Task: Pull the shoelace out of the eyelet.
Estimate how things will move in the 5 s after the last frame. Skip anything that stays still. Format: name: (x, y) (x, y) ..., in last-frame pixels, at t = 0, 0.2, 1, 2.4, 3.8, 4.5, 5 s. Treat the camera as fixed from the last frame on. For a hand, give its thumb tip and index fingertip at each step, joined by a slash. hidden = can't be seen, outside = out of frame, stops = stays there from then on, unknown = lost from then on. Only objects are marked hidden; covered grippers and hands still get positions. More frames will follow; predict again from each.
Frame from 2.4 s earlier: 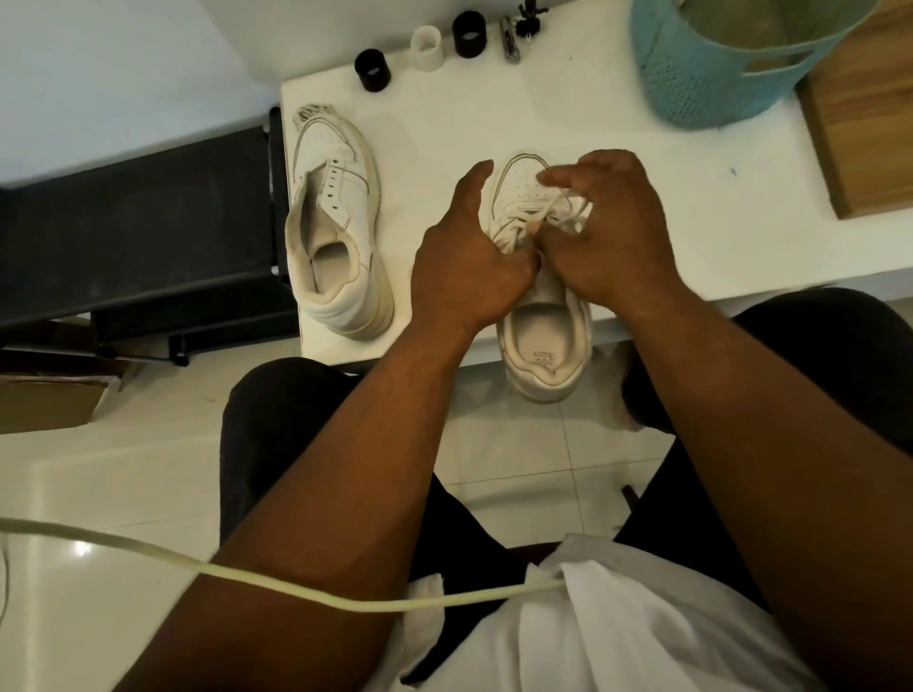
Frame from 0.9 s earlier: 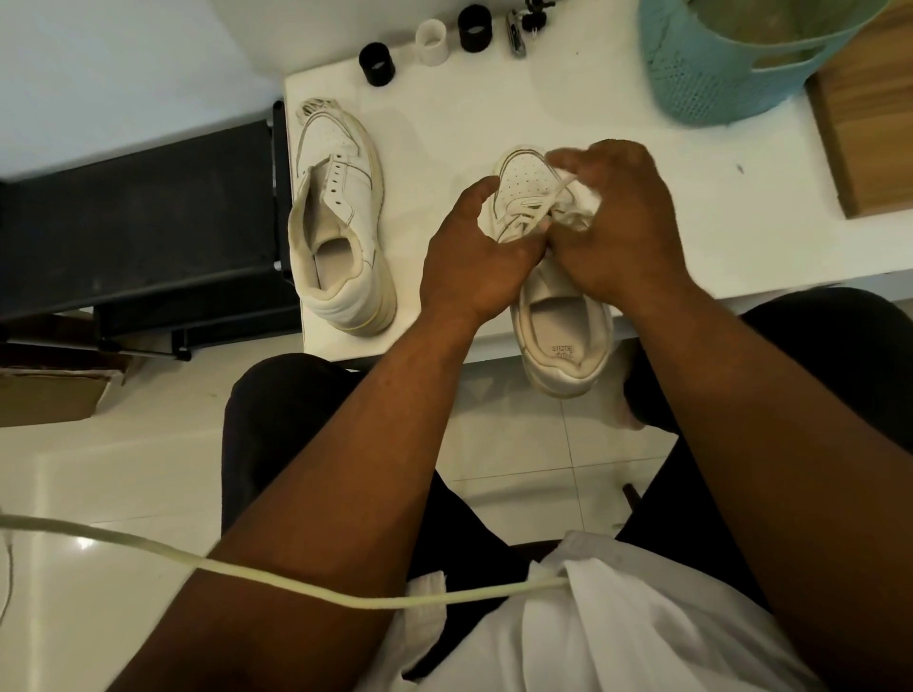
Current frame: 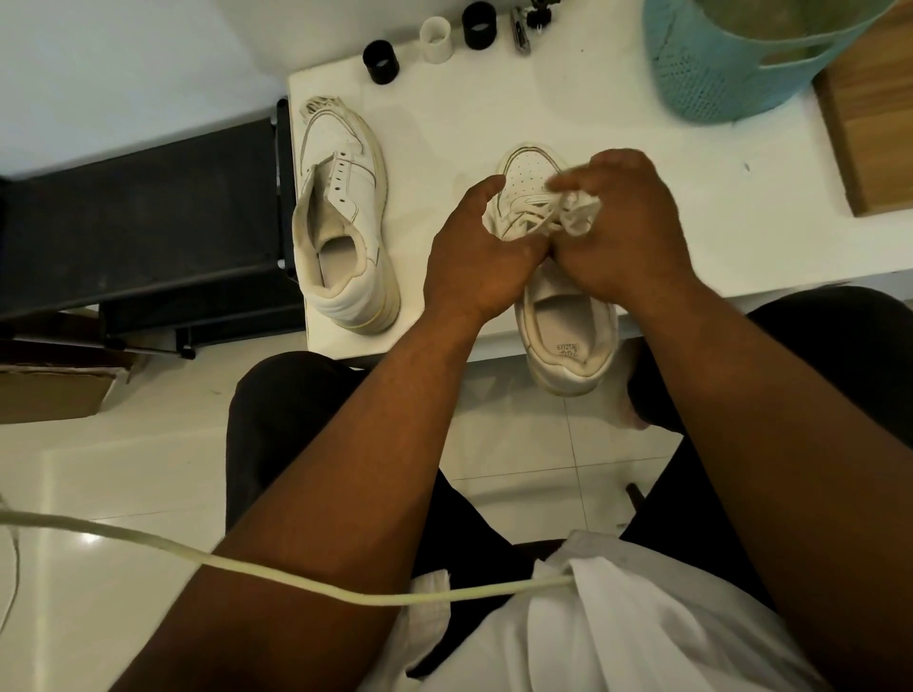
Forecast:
white shoelace: (544, 214) (540, 212) (547, 211) (573, 215) (522, 212) (521, 211) (534, 223)
left hand: (551, 236)/(505, 183) (548, 237)/(508, 182) (551, 238)/(506, 188) (519, 252)/(539, 217) (479, 192)/(492, 208) (466, 189)/(475, 203) (532, 231)/(527, 218)
right hand: (548, 233)/(547, 190) (567, 204)/(570, 202) (549, 226)/(553, 185) (602, 164)/(612, 159) (553, 217)/(563, 222) (560, 220)/(572, 222) (553, 224)/(563, 225)

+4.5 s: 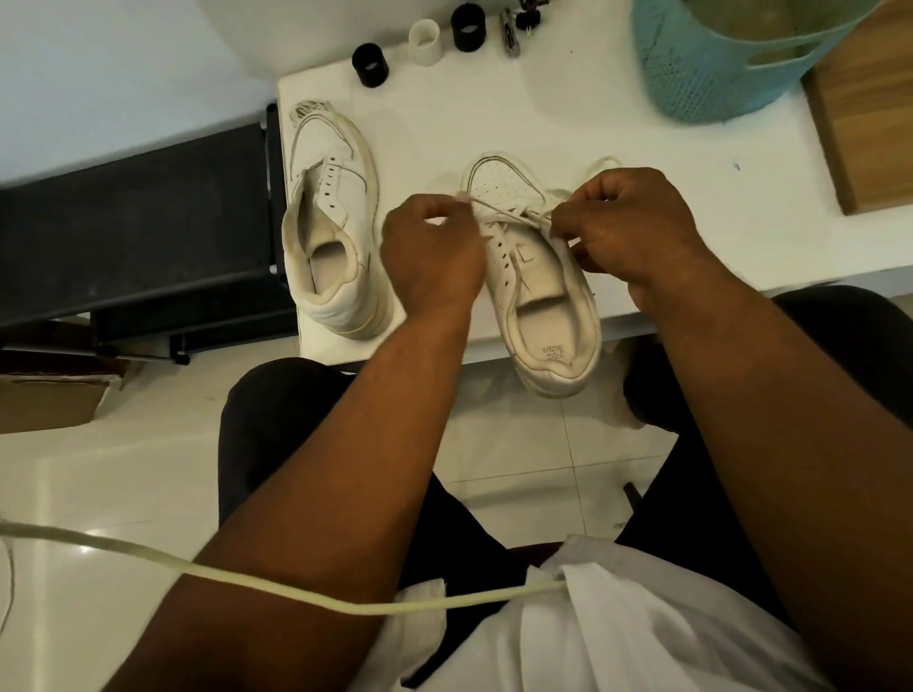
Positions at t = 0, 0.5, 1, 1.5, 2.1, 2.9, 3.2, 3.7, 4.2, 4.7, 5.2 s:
white sneaker: (534, 275) (541, 275) (535, 284) (531, 288) (537, 323) (528, 323) (537, 321) (542, 322) (541, 333) (524, 328) (531, 334)
white shoelace: (514, 214) (527, 226) (516, 219) (553, 227) (561, 251) (534, 254) (561, 246) (563, 248) (559, 257) (511, 257) (546, 251)
left hand: (459, 193)/(467, 207) (525, 234)/(520, 221) (511, 223)/(504, 188) (506, 249)/(507, 255) (521, 292)/(518, 278) (462, 251)/(470, 250) (523, 283)/(521, 245) (485, 259)/(487, 250) (531, 282)/(527, 256) (403, 236)/(416, 241) (525, 279)/(518, 243)
right hand: (553, 223)/(565, 225) (546, 227)/(556, 228) (522, 252)/(532, 228) (545, 289)/(543, 264) (544, 302)/(555, 284) (557, 310)/(556, 290) (555, 318)/(558, 282) (557, 313)/(558, 277) (555, 318)/(556, 288) (559, 321)/(560, 312) (546, 325)/(547, 281)

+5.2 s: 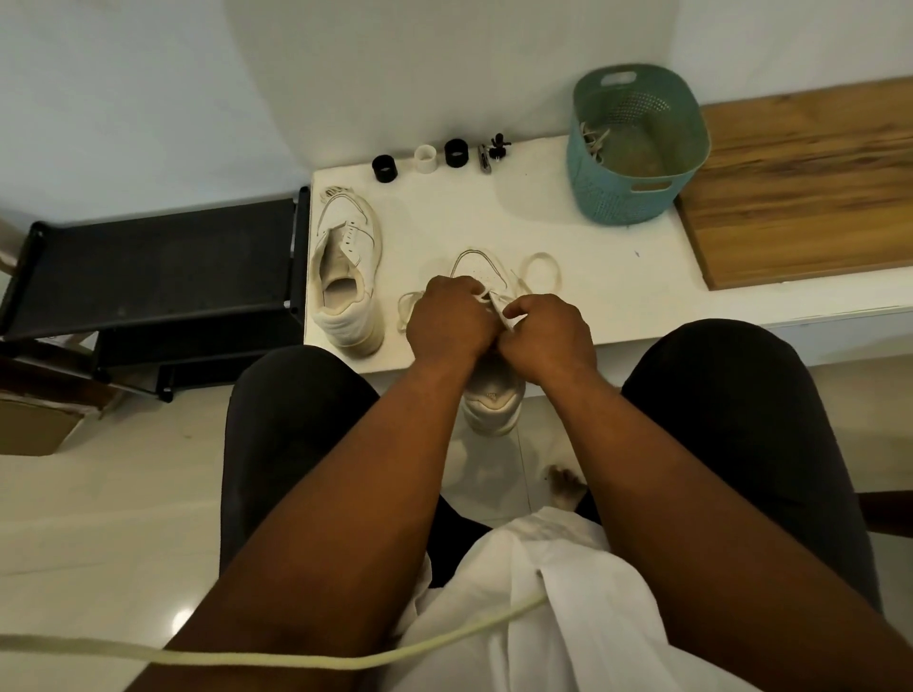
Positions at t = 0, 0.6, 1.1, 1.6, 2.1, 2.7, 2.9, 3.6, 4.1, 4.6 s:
white shoelace: (502, 293) (479, 293) (506, 291) (510, 290) (509, 294) (500, 293) (498, 292) (486, 283) (493, 282) (482, 281)
left hand: (487, 309)/(483, 287) (445, 292)/(436, 266) (475, 287)/(476, 295) (484, 299)/(480, 305) (485, 300)/(480, 297) (488, 301)/(486, 293) (469, 285)/(469, 289) (464, 273)/(464, 282) (482, 292)/(474, 296) (486, 291)/(477, 298)

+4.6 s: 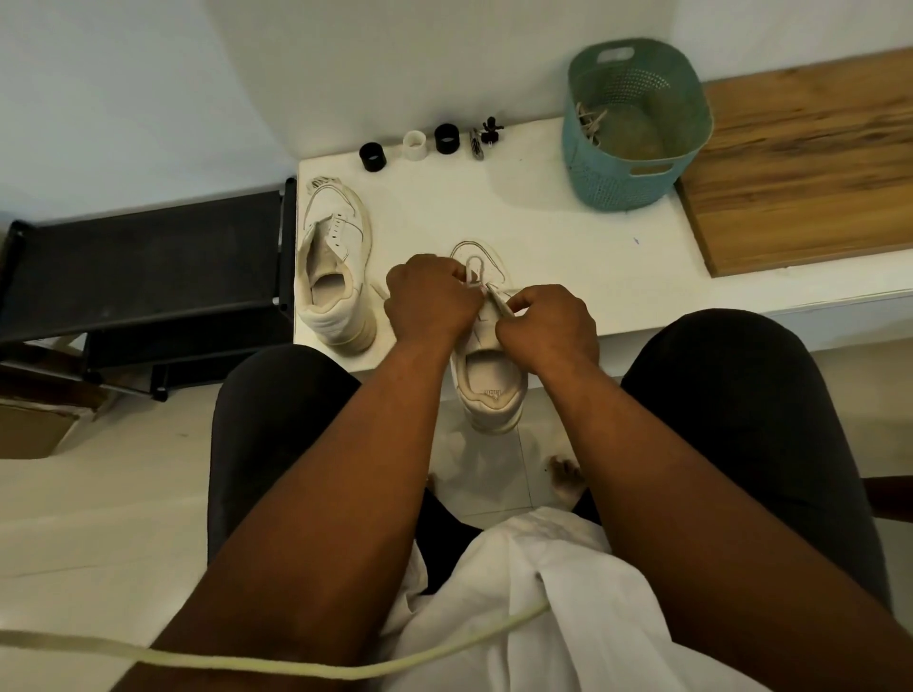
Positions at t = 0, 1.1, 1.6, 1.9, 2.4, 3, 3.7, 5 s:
white shoelace: (475, 274) (466, 283) (455, 288) (409, 283) (412, 292) (415, 290) (420, 288) (426, 286)
left hand: (479, 285)/(470, 292) (483, 280)/(463, 274) (447, 267)/(403, 252) (465, 344)/(450, 306) (489, 336)/(436, 292) (469, 327)/(432, 281) (467, 327)/(432, 279) (473, 329)/(439, 264)
right hand: (505, 323)/(505, 305) (506, 323)/(505, 306) (497, 326)/(501, 298) (480, 309)/(466, 277) (489, 286)/(480, 288) (479, 288)/(478, 292) (503, 267)/(499, 267) (500, 271)/(502, 265)

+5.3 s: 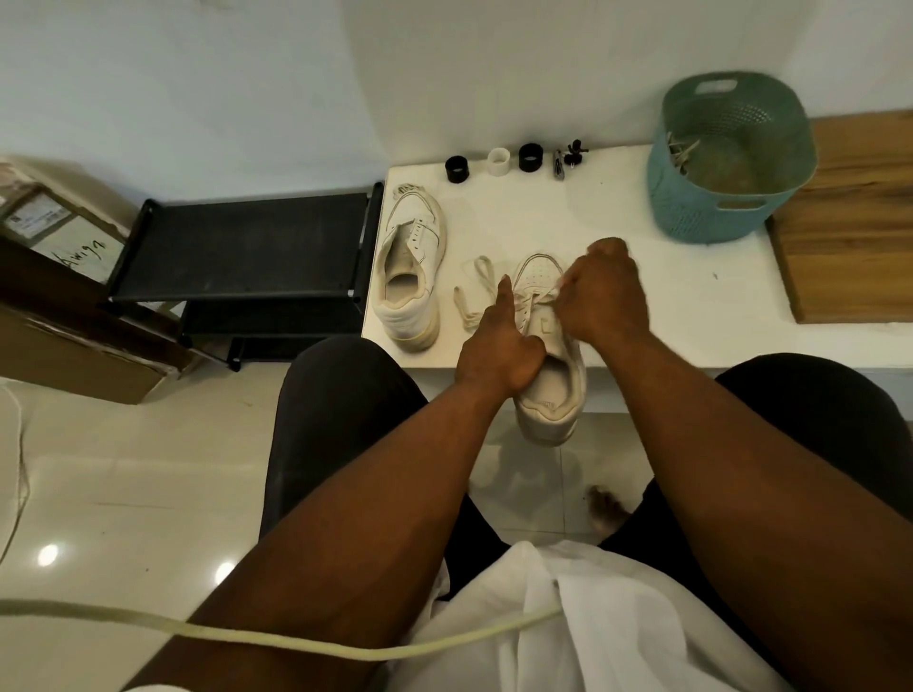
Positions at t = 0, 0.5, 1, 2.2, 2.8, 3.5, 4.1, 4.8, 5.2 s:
white shoelace: (525, 298) (525, 299) (524, 300) (566, 296) (571, 290) (550, 292) (550, 290) (579, 288) (556, 288)
left hand: (533, 342)/(507, 276) (536, 341)/(508, 278) (536, 339)/(507, 277) (523, 331)/(521, 331) (522, 315)/(524, 308) (525, 312)/(524, 311) (524, 311)/(522, 315) stops
right hand: (567, 291)/(571, 284) (558, 300)/(562, 295) (545, 318)/(547, 303) (631, 281)/(639, 269) (641, 279)/(643, 263) (579, 296)/(575, 287) (579, 293)/(576, 292) (633, 281)/(629, 277) (574, 290)/(571, 279)

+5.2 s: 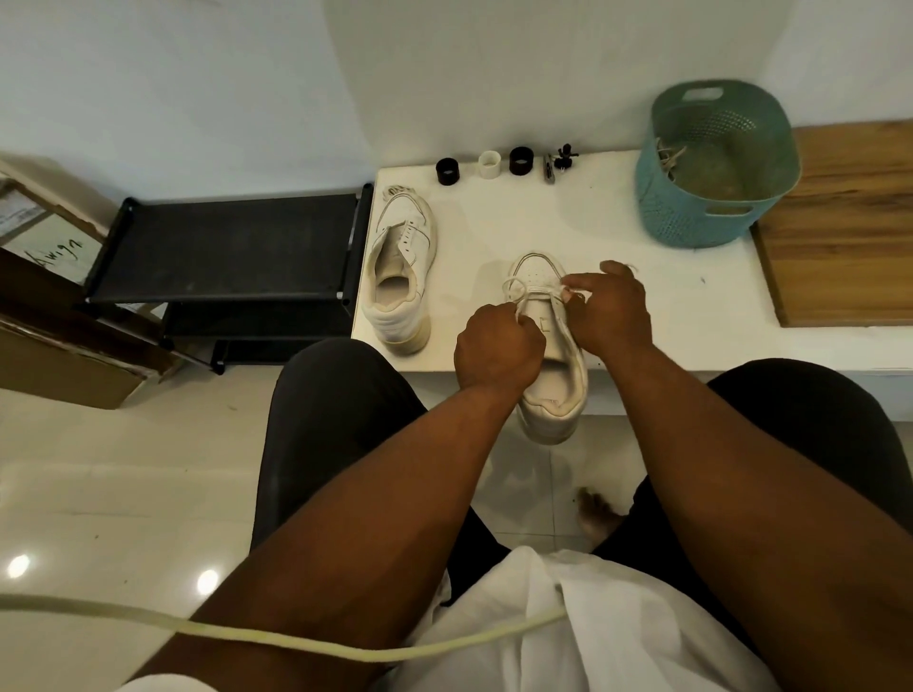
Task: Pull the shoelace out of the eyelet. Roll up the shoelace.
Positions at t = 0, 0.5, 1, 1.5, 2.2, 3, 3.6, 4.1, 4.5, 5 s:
white sneaker: (549, 347) (549, 347) (550, 345) (550, 346) (542, 333) (524, 296) stops
white shoelace: (548, 291) (568, 293) (610, 292) (611, 297) (622, 272) (622, 272) (623, 279) (565, 260) (632, 286) (703, 352)
left hand: (517, 314)/(515, 323) (518, 315)/(517, 327) (517, 311)/(517, 322) (518, 311)/(517, 328) (513, 329)/(501, 340) (505, 229)/(500, 231) (524, 241)/(520, 233) (526, 275)/(549, 225) (586, 233)/(646, 169) outside
right hand: (566, 293)/(563, 282) (594, 285)/(607, 257) (637, 297)/(656, 287) (649, 282)/(651, 280) (558, 326)/(555, 300) (578, 300)/(578, 274) (585, 309)/(581, 292) (576, 251)/(564, 250) (604, 175)/(610, 198) outside

